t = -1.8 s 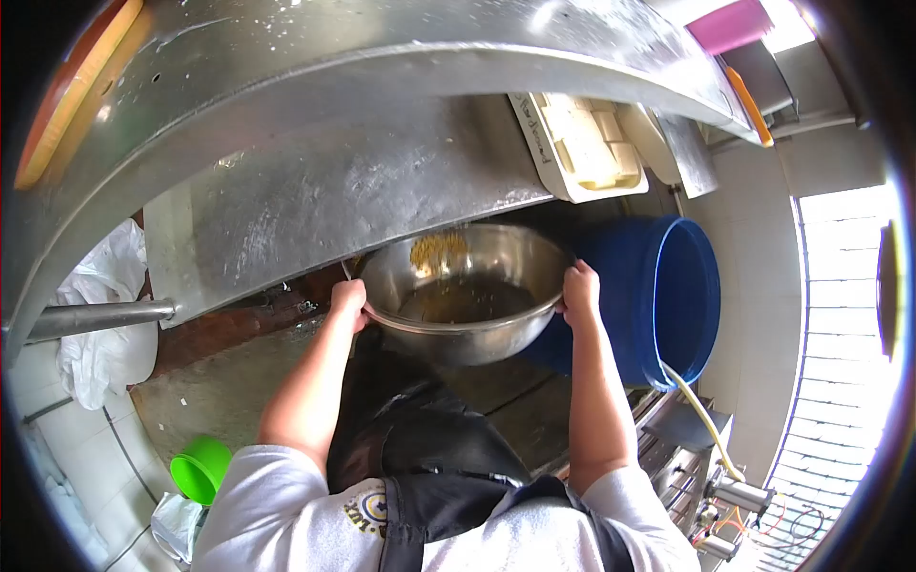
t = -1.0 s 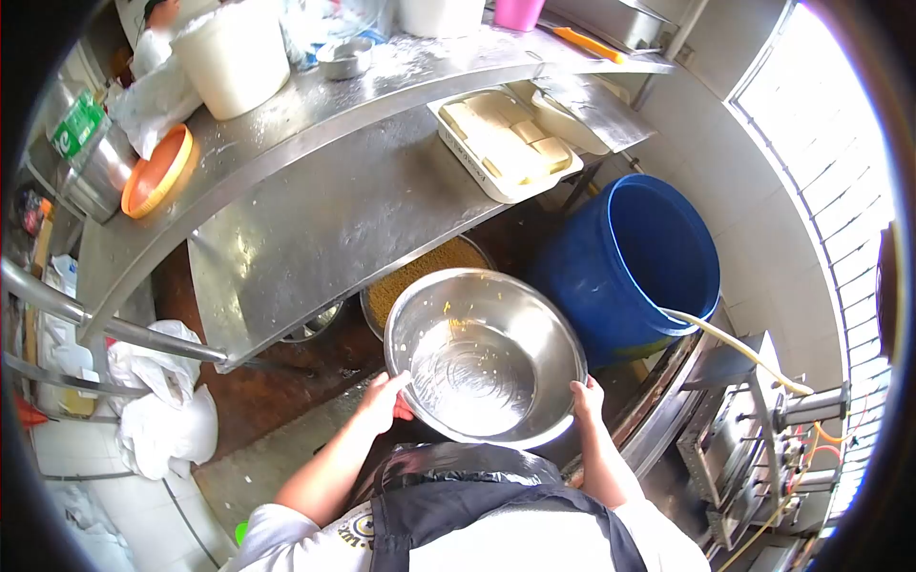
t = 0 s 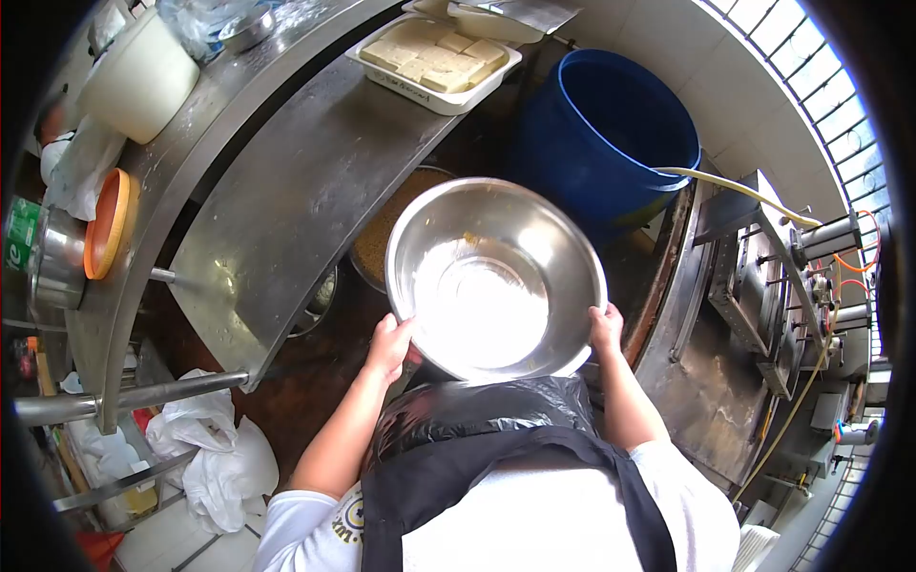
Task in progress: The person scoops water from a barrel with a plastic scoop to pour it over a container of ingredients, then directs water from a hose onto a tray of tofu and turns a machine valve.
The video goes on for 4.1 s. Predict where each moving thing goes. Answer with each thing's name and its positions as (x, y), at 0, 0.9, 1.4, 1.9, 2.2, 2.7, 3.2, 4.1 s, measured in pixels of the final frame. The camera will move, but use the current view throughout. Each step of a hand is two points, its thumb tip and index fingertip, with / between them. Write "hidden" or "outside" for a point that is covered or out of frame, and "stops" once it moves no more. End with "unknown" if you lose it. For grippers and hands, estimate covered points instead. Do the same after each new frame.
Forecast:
large stainless steel bowl: (495, 282) (255, 260) (256, 235) stops
white plastic jug scoop: hidden hidden (597, 134) (597, 134) (597, 134) (597, 134) (569, 121) (581, 173)
left hand: (416, 316)/(417, 320) (219, 286)/(205, 289) (436, 159)/(413, 138) (454, 155)/(411, 127) stops
right hand: (592, 309)/(591, 301) (473, 310)/(477, 299) (574, 200)/(571, 198) (649, 146)/(653, 151) (607, 116)/(611, 121) (540, 137)/(543, 133) (555, 169)/(538, 151) (557, 197)/(563, 205)

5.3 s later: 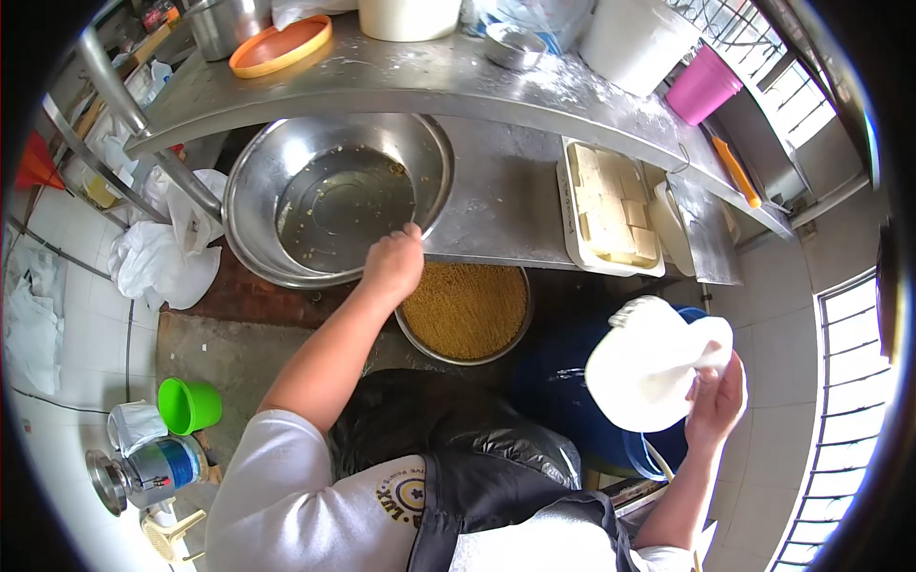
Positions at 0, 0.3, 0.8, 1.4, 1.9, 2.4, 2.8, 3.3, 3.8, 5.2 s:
large stainless steel bowl: (339, 199) (344, 204) (336, 201) (338, 200) (338, 204) (334, 202) (337, 203) (333, 193) (326, 178) (326, 178)
white plastic jug scoop: (654, 366) (469, 352) (271, 338) (456, 267) (474, 209) (508, 179) (473, 187) (704, 349) (636, 404) (647, 375)
left hand: (408, 247)/(405, 233) (422, 276)/(416, 256) (395, 286)/(397, 271) (321, 313)/(327, 278) (452, 229)/(462, 207) (360, 293)/(373, 257) (430, 234)/(434, 215) (400, 238)/(392, 238) (425, 229)/(397, 232) (408, 237)/(379, 228)
right hand: (708, 365)/(713, 344) (530, 297)/(549, 245) (388, 245)/(405, 220) (451, 202)/(483, 191) (440, 184)/(463, 164) (437, 177)/(440, 161) (439, 193)/(449, 149) (718, 328)/(740, 325) (611, 414)/(618, 411) (653, 368)/(647, 374)

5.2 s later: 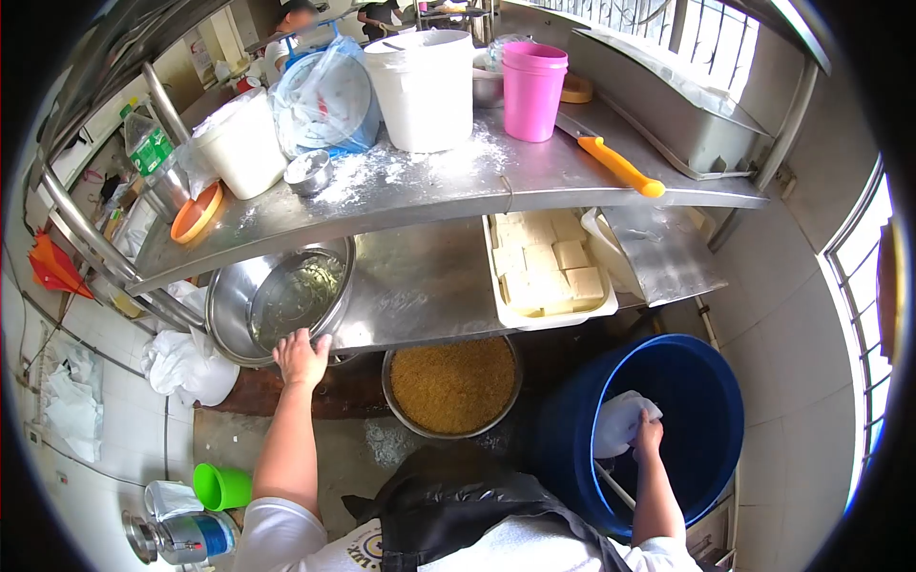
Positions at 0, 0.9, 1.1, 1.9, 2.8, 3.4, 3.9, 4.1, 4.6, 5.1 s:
white plastic jug scoop: (623, 423) (438, 408) (378, 380) (356, 511) (210, 442) (287, 463) (600, 470) (637, 434) (623, 449) (628, 436)
left hand: (326, 338)/(307, 333) (446, 319)/(447, 328) (398, 286)/(403, 286) (279, 361)/(270, 354) (238, 416)/(243, 417) (211, 442)/(210, 441) (261, 361)/(249, 338) (305, 352)/(289, 346) stops
right hand: (642, 410)/(640, 418) (451, 331)/(475, 346) (386, 340)/(427, 322) (364, 504)/(387, 487) (189, 449)/(195, 438) (293, 478)/(305, 469) (578, 531)/(592, 527) (636, 455)/(652, 452) (616, 447)/(626, 433) (600, 443)/(611, 441)

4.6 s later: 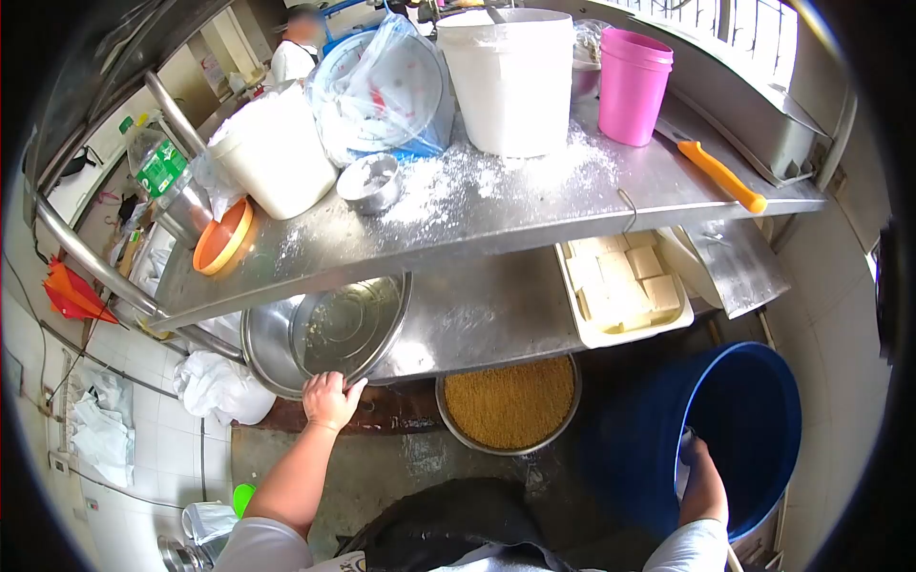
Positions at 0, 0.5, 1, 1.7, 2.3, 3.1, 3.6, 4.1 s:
white plastic jug scoop: (686, 458) (693, 445) (703, 427) (558, 534) (390, 424) (367, 455) (395, 446) (403, 422)
left hand: (363, 381)/(341, 388) (360, 379)/(341, 386) (364, 382)/(341, 386) (339, 373)/(338, 374) (360, 361)/(369, 369) (354, 459)/(368, 428) (402, 432)/(419, 397) (404, 426)/(398, 414)
right hand: (679, 456)/(688, 440) (665, 453)/(674, 450) (695, 427)/(695, 427) (605, 515)/(652, 481) (381, 385)/(428, 345) (441, 448)/(443, 446) (466, 388)/(465, 383) (408, 463)/(431, 424)

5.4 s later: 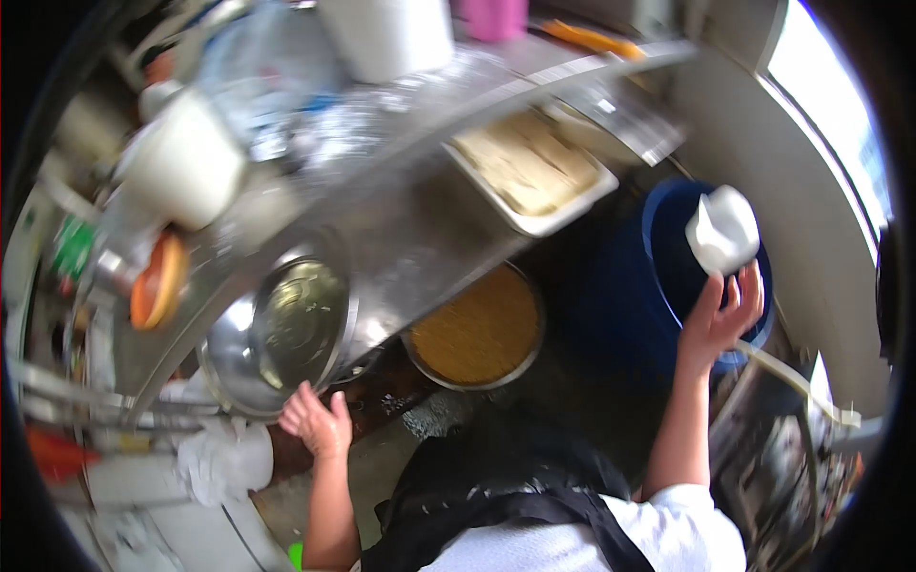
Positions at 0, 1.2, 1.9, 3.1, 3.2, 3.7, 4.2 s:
large stainless steel bowl: (282, 326) (379, 374) (515, 435) (497, 393) (494, 390) (493, 363) (497, 355)
white plastic jug scoop: (723, 230) (677, 279) stops
left hand: (338, 395)/(304, 383) (270, 405)/(268, 402) (396, 435)/(401, 435) (404, 396)/(412, 398) (403, 395)/(412, 397) (421, 389)/(430, 386) (426, 393)/(433, 393)
right hand: (714, 276)/(753, 266) (479, 398)/(481, 386) (624, 472)/(623, 467) (581, 353)/(581, 353) (575, 345)/(573, 344) (520, 271)/(521, 268) (494, 248)/(496, 251)

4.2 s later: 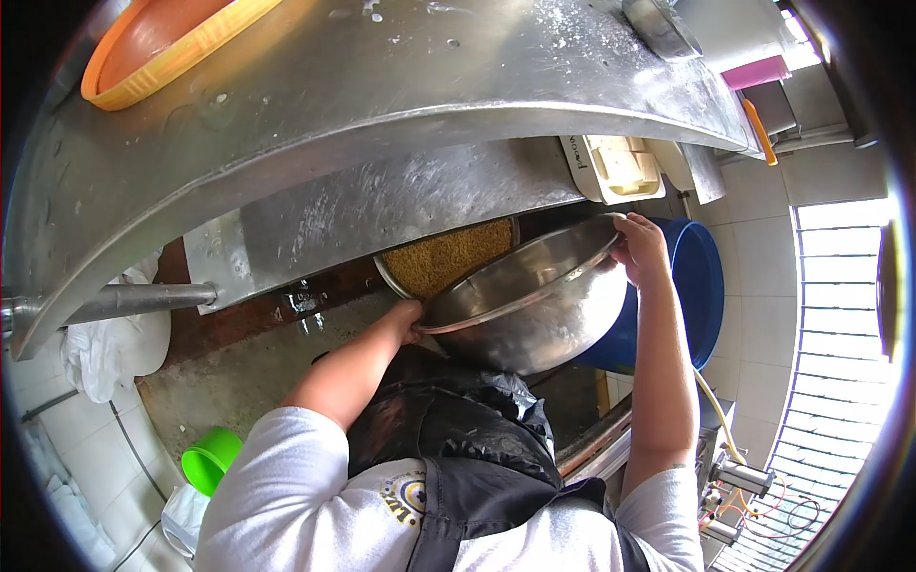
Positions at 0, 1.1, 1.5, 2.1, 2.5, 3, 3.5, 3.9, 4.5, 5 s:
large stainless steel bowl: (527, 297) (409, 201) (340, 162) (344, 169) (375, 158) stops
pale yellow water hose: (716, 405) (716, 405) (716, 405) (716, 405) (716, 405) (689, 410) (668, 349) (702, 314) (657, 330) (647, 306)
left hand: (419, 309)/(427, 311) (291, 273)/(304, 261) (307, 297)/(328, 302) (269, 271)/(231, 273) (513, 245)/(481, 228) (584, 271)/(579, 251) (576, 323)/(562, 314) (554, 354)/(541, 345) (511, 403)/(496, 395) (600, 337)/(584, 319)
right hand: (616, 215)/(616, 219) (663, 352)/(666, 333) (668, 331)/(667, 341) (665, 328)/(666, 341) (664, 310)/(656, 328) (623, 291)/(622, 293) (642, 284)/(637, 292) (705, 328)/(696, 328) (663, 360)/(656, 352) (656, 346)/(649, 338)

